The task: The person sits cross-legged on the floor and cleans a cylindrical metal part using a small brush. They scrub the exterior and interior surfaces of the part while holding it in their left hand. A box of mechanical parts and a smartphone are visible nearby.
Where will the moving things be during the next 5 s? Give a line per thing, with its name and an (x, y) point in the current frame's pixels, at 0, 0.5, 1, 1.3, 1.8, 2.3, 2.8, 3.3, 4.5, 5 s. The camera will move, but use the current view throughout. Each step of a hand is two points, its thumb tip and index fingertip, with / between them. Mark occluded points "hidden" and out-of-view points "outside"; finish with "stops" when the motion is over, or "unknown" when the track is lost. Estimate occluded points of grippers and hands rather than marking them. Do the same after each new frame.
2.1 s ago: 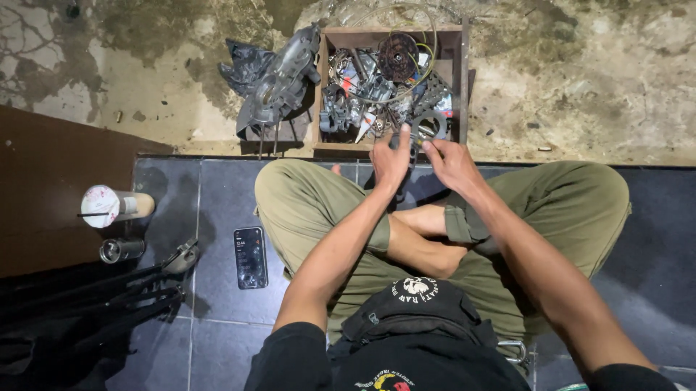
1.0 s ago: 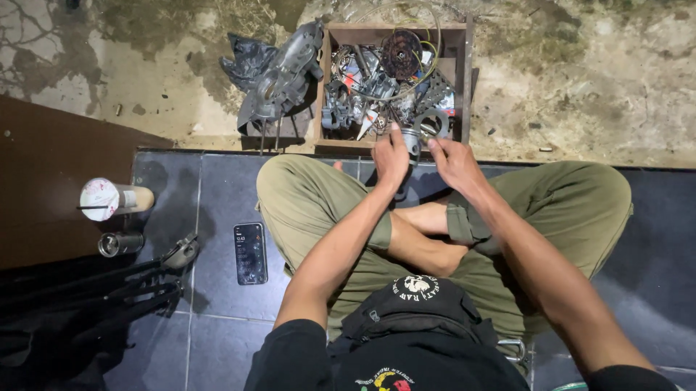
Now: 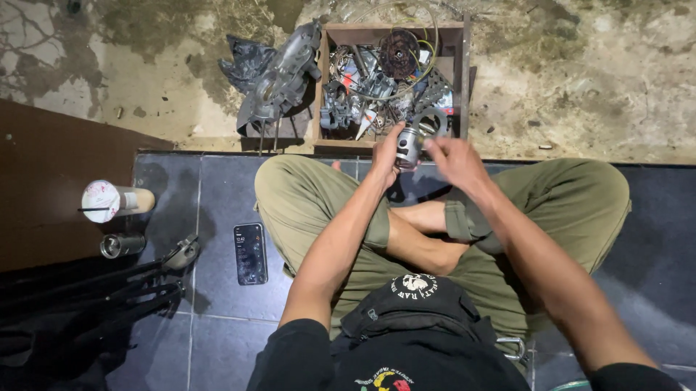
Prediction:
silver metal piston: (408, 148) (410, 146) (409, 144) (405, 146) (406, 146) (412, 143) (415, 137) (414, 134) (412, 139) (411, 140)
small wire brush: (423, 142) (424, 142) (422, 149) (411, 158) (415, 159) (462, 104) (444, 106) (418, 147) (413, 154) (415, 153)
left hand: (406, 121)/(409, 141) (406, 120)/(412, 140) (401, 117)/(410, 135) (398, 121)/(410, 137) (400, 119)/(413, 136) (403, 116)/(427, 138) (414, 113)/(424, 130) (405, 107)/(413, 128) (404, 119)/(410, 136) (404, 118)/(409, 131)
right hand: (429, 150)/(440, 167) (431, 150)/(432, 161) (425, 152)/(425, 160) (415, 157)/(426, 170) (423, 159)/(416, 159) (467, 109)/(461, 127) (449, 111)/(448, 129) (426, 148)/(432, 169) (417, 155)/(432, 173) (421, 156)/(431, 174)

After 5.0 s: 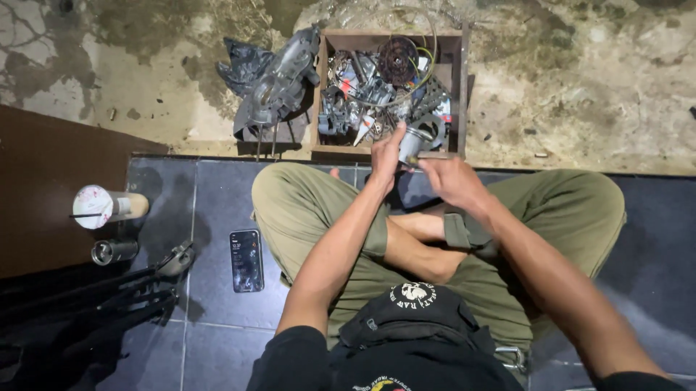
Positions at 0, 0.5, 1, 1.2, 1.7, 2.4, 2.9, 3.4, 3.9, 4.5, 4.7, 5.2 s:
small wire brush: (414, 161) (421, 154) (430, 142) (420, 157) (424, 151) (414, 161) (419, 155) (423, 152) (428, 144) (424, 146) (430, 137) (425, 140)
right hand: (421, 163)/(431, 181) (429, 158)/(437, 175) (435, 153)/(437, 168) (424, 162)/(430, 177) (428, 154)/(437, 171) (423, 164)/(428, 179) (425, 159)/(435, 177) (426, 157)/(440, 176) (431, 153)/(437, 169) (430, 152)/(436, 172) (436, 143)/(440, 165) (432, 150)/(434, 168)

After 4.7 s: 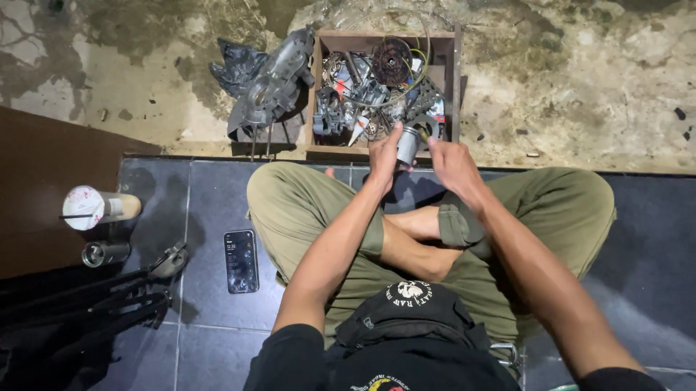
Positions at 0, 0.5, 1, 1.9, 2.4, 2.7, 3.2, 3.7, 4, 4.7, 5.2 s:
small wire brush: (425, 137) (420, 140) (422, 139) (416, 154) (416, 151) (422, 139) (424, 138) (421, 138) (420, 145) (424, 138) (424, 139)
right hand: (431, 143)/(435, 165) (427, 150)/(429, 167) (429, 145)/(432, 166) (423, 158)/(432, 179) (422, 157)/(433, 180) (429, 145)/(434, 169) (428, 143)/(434, 168) (426, 142)/(435, 167) (426, 150)/(435, 171) (431, 144)/(433, 167) (431, 146)/(434, 166)

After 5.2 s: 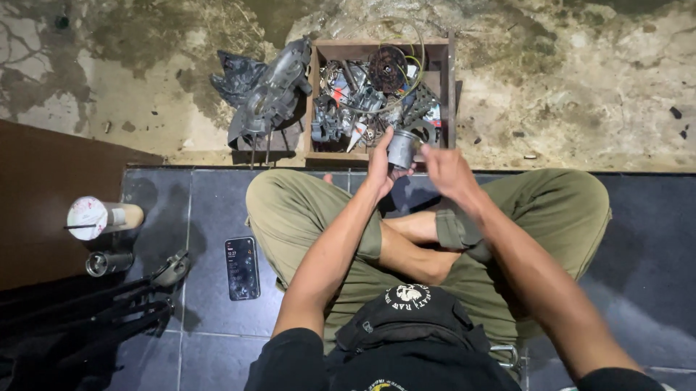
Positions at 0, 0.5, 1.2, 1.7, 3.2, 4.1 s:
small wire brush: (420, 146) (418, 144) (418, 151) (413, 156) (413, 158) (409, 161)
right hand: (426, 152)/(430, 171) (423, 148)/(431, 171) (421, 154)/(428, 174) (416, 160)/(422, 177) stops

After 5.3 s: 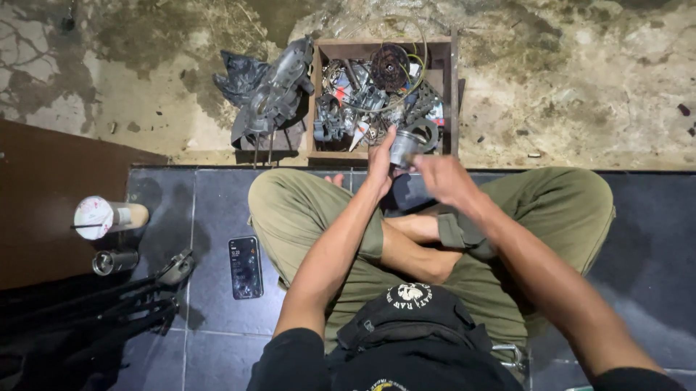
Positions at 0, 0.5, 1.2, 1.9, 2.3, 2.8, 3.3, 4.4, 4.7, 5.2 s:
small wire brush: (411, 159) (410, 162) (413, 159) (425, 139) (425, 143) (417, 152) (419, 146) (412, 160) (417, 152) (415, 155)
left hand: (394, 126)/(401, 143) (392, 130)/(402, 145) (392, 126)/(410, 144) (390, 128)/(418, 150) (392, 125)/(414, 145) (397, 127)/(401, 139) (399, 131)/(398, 145) (407, 130)/(410, 145) stops
right hand: (418, 164)/(424, 180) (412, 163)/(421, 182) (422, 158)/(428, 177) (431, 145)/(441, 173) (431, 148)/(439, 175) (422, 151)/(434, 176) (426, 151)/(434, 176) (416, 161)/(429, 181) stops

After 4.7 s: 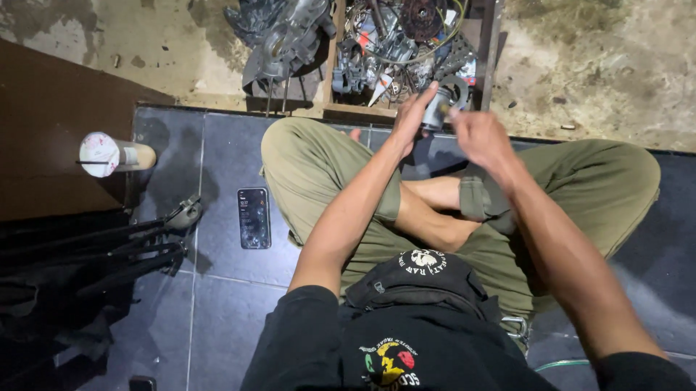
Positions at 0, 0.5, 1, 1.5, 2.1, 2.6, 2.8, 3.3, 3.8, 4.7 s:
small wire brush: (447, 110) (445, 113) (438, 122) (440, 121) (449, 111) (448, 112) (455, 103) (454, 105) (444, 123) (448, 111)
left hand: (437, 85)/(436, 101) (438, 86)/(434, 102) (434, 78)/(432, 93) (431, 82)/(432, 101) (425, 75)/(445, 99) (427, 76)/(449, 108) (429, 78)/(452, 109) (424, 75)/(451, 108) (427, 77)/(448, 109) (425, 76)/(446, 105)

